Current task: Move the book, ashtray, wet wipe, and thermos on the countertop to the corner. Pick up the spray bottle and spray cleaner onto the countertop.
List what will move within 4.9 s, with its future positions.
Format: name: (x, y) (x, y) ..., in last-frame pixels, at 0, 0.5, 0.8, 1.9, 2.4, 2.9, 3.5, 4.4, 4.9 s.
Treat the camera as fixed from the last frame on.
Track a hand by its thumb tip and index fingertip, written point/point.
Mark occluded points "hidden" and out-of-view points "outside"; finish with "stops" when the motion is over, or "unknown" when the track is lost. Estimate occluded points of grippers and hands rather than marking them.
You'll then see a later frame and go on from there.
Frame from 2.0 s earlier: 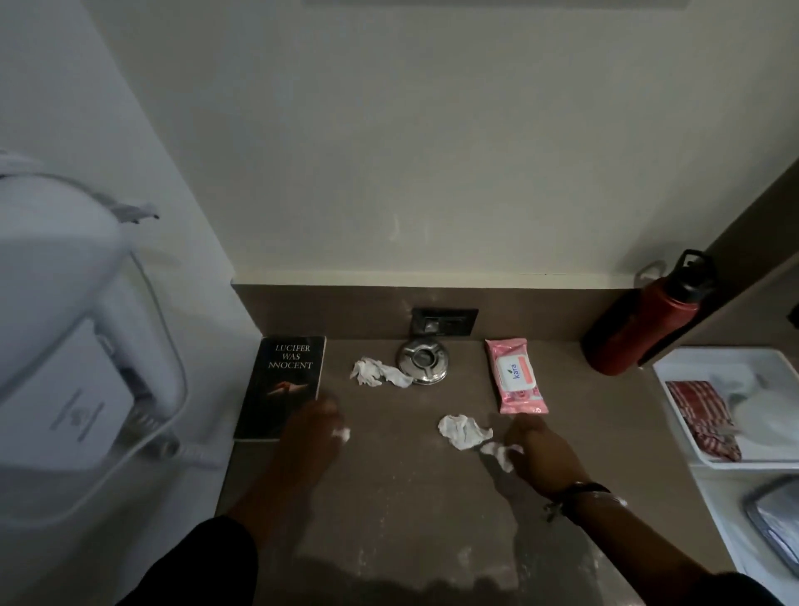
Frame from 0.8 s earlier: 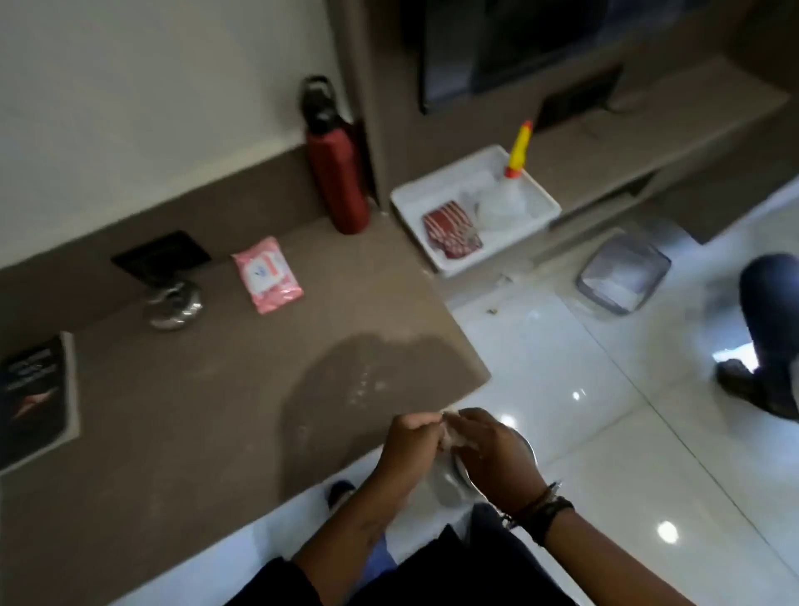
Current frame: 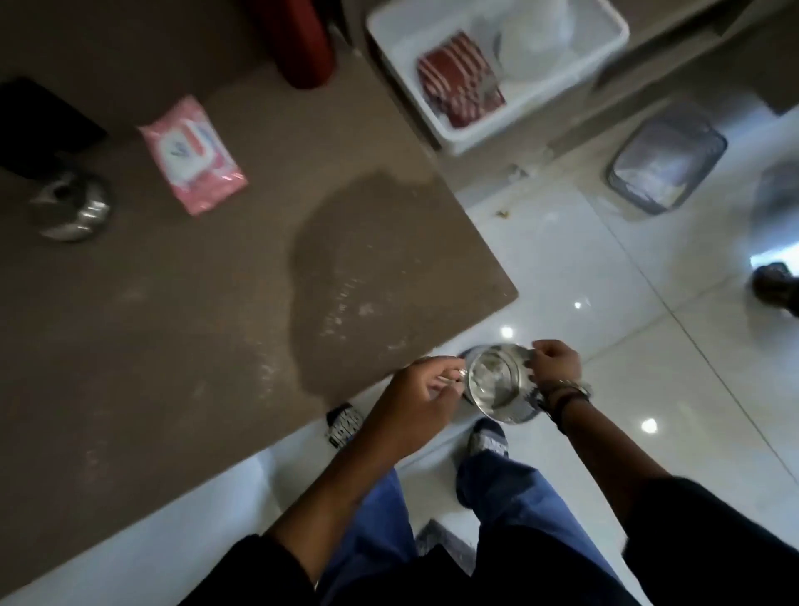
round steel ashtray: (70, 206) (70, 206) (76, 196) outside stops
pink wet wipe pack: (192, 155) (192, 155) (175, 142) outside stops
red thermos with black lid: (293, 35) (293, 35) (293, 35) (293, 35) (103, 108) outside outside stops
spray bottle with yellow nozzle: (537, 35) (537, 35) (537, 35) (537, 35) (537, 35) (537, 35) (537, 35) (549, 16) (568, 310)
left hand: (460, 388)/(469, 367) (83, 238)/(71, 217) (102, 218)/(49, 186) outside unknown
right hand: (532, 356)/(530, 349) (189, 218)/(214, 171) (168, 188)/(188, 152) (64, 151)/(77, 101) unknown

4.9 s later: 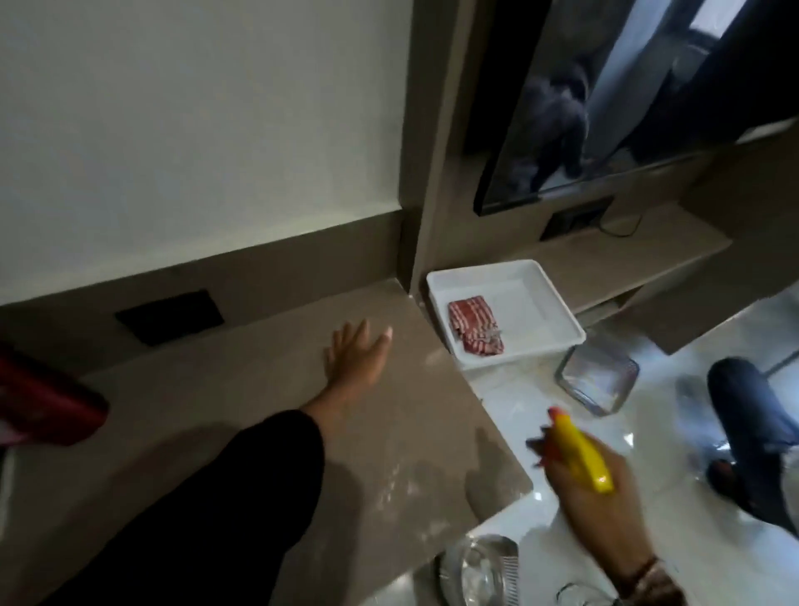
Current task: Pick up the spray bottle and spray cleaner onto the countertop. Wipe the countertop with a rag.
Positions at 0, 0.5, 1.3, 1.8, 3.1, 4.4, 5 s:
spray bottle with yellow nozzle: (584, 500) outside outside (516, 435) (511, 271) stops
red and white checked rag: (476, 325) (476, 325) (476, 325) (476, 325) (476, 325) (432, 455) (401, 420)
left hand: (390, 333)/(369, 320) outside outside (342, 384)/(313, 360) (390, 353)/(357, 328) (200, 441)/(206, 415) outside/(36, 597)
right hand: (545, 458)/(545, 413) (465, 559)/(451, 545) outside (501, 381)/(497, 366) (520, 311)/(555, 319) (376, 472)/(409, 458) (351, 431)/(397, 399)

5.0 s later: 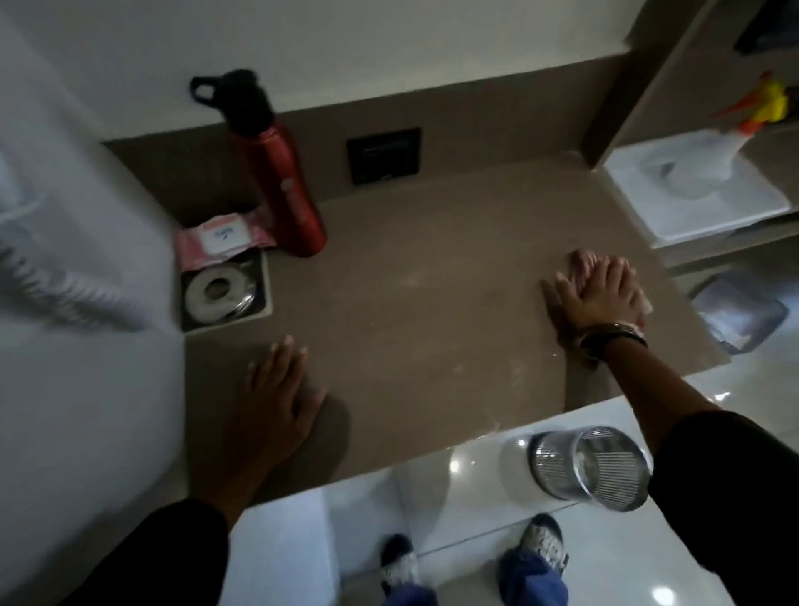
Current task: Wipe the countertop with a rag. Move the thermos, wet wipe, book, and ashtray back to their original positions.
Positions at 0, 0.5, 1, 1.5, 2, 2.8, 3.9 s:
red and white checked rag: (599, 277) (638, 326) (512, 355) (371, 301) (568, 337) (688, 304) (660, 177)
left hand: (319, 390)/(304, 355) (320, 387)/(305, 352) (312, 387)/(303, 354) (309, 387)/(275, 338) (306, 383)/(275, 346) (563, 271)/(508, 268) (566, 257)/(505, 261)
right hand: (557, 276)/(594, 259) (601, 327)/(633, 305) (477, 384)/(489, 348) (340, 339)/(341, 299) (525, 329)/(576, 322) (679, 302)/(657, 281) (675, 172)/(686, 168)

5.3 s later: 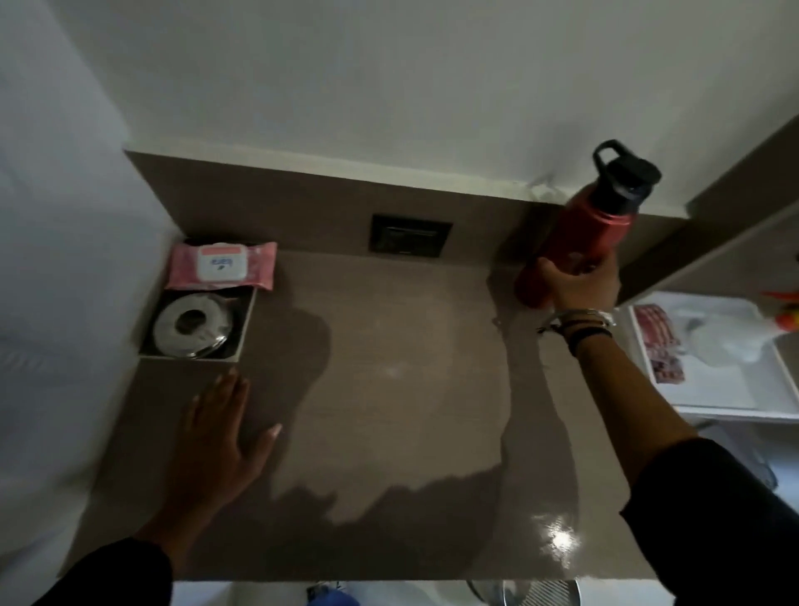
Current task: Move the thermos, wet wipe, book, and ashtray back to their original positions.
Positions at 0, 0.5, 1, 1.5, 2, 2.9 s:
round steel ashtray: (194, 326) (194, 326) (194, 326) (194, 326) (194, 326) (342, 273)
pink wet wipe pack: (222, 265) (222, 265) (209, 270) (423, 308) (470, 306) (470, 306)
red thermos with black lid: (582, 237) (633, 255) (577, 268) stops
right hand: (543, 259)/(579, 253) (582, 265)/(619, 278) (223, 282)/(217, 242) (412, 336)/(447, 309) (371, 288)/(402, 271) (308, 291)/(358, 264)

